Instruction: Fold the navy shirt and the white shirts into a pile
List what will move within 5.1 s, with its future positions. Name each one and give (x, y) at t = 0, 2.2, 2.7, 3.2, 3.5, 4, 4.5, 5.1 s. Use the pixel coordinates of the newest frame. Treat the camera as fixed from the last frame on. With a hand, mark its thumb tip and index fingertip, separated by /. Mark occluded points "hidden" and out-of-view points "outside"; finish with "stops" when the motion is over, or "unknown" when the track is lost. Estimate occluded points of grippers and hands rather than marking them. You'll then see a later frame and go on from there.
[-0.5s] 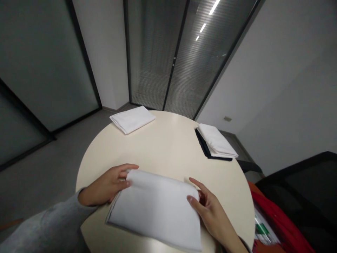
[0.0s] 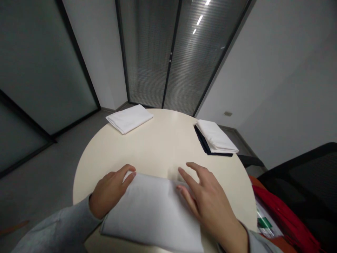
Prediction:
folded white shirt: (154, 211) (216, 131) (222, 129) (224, 134) stops
white button-up shirt: (130, 118) (130, 118) (130, 118) (130, 118) (133, 115) (140, 117) (173, 152) (175, 170)
folded white shirt: hidden hidden hidden hidden hidden (144, 129) (136, 143) (121, 129)
right hand: (179, 186)/(178, 171) (222, 125)/(228, 124) (217, 144)/(219, 135) (210, 146)/(207, 136) (162, 157)/(158, 152) (170, 142)/(177, 129) (194, 139)/(191, 138) (193, 155)/(191, 151)

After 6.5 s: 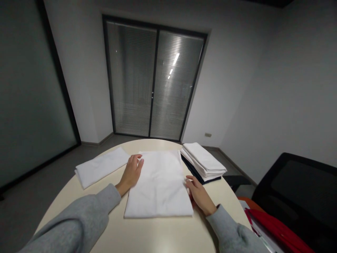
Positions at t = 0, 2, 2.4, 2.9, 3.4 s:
white button-up shirt: (159, 184) (157, 207) (157, 195) (157, 190) (148, 193)
left hand: (142, 160)/(142, 158) (155, 191)/(158, 175) (156, 176)/(158, 171) (148, 175)/(155, 174) (125, 167)/(128, 163)
right hand: (187, 179)/(185, 178) outside/(185, 241) (163, 181)/(161, 180) stops

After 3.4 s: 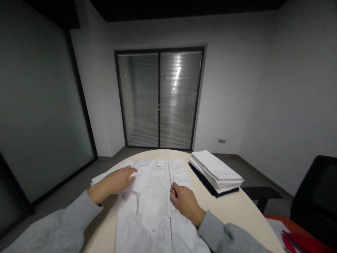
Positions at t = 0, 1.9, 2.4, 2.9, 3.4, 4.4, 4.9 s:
white button-up shirt: (155, 207) (162, 225) (165, 230) (162, 233) (163, 228) (161, 230) (162, 231)
right hand: (173, 195)/(171, 194) outside/(176, 252) unknown

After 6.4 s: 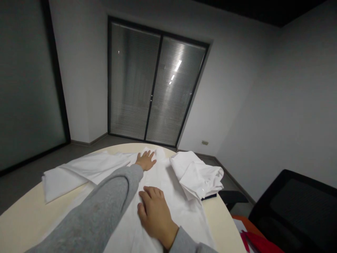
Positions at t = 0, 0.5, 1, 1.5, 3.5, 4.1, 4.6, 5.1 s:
white button-up shirt: (150, 204) (147, 205) (133, 223) (132, 223) (144, 194) stops

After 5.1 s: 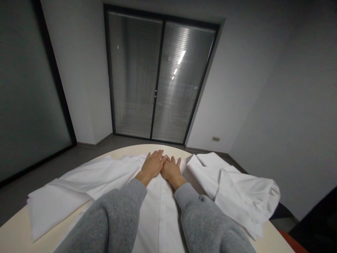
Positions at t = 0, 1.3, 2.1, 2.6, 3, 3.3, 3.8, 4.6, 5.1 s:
left hand: (164, 158)/(163, 152) (166, 157)/(165, 149) (166, 158)/(166, 154) (165, 158)/(167, 159) (165, 158)/(167, 159) (164, 158)/(165, 159) (166, 156)/(161, 148) (165, 157)/(164, 160) (164, 158)/(164, 161)

